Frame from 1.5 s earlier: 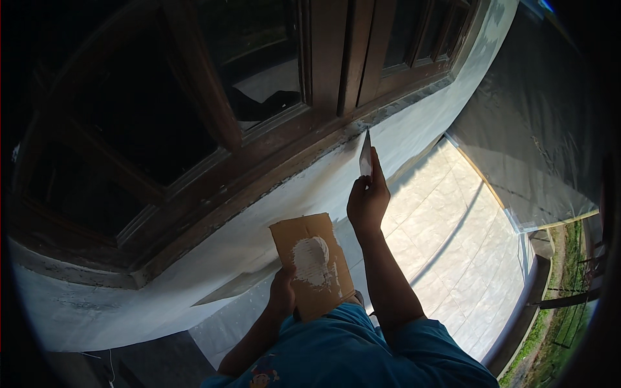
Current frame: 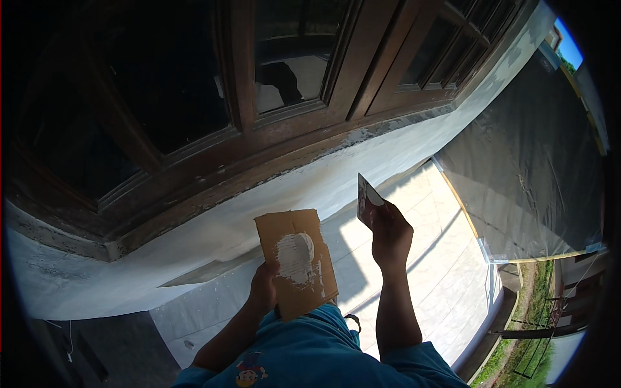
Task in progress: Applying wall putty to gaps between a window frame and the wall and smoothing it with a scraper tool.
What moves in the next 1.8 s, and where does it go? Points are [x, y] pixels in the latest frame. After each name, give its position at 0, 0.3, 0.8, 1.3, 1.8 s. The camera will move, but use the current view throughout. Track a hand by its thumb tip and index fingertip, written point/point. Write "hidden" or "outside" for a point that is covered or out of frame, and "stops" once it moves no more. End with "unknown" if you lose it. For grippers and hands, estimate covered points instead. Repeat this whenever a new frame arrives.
cardboard piece with white putty: [296, 262] [314, 253] [325, 241] [349, 232] [364, 220]
metal putty scraper: [369, 202] [349, 156] [397, 165] [399, 198] [414, 204]
left hand: [274, 262]/[287, 256] [291, 253]/[305, 250] [309, 254]/[309, 248] [323, 242]/[330, 234] [339, 226]/[346, 219]
right hand: [376, 211]/[375, 199] [353, 178]/[351, 147] [400, 179]/[397, 161] [412, 201]/[403, 195] [419, 209]/[416, 202]

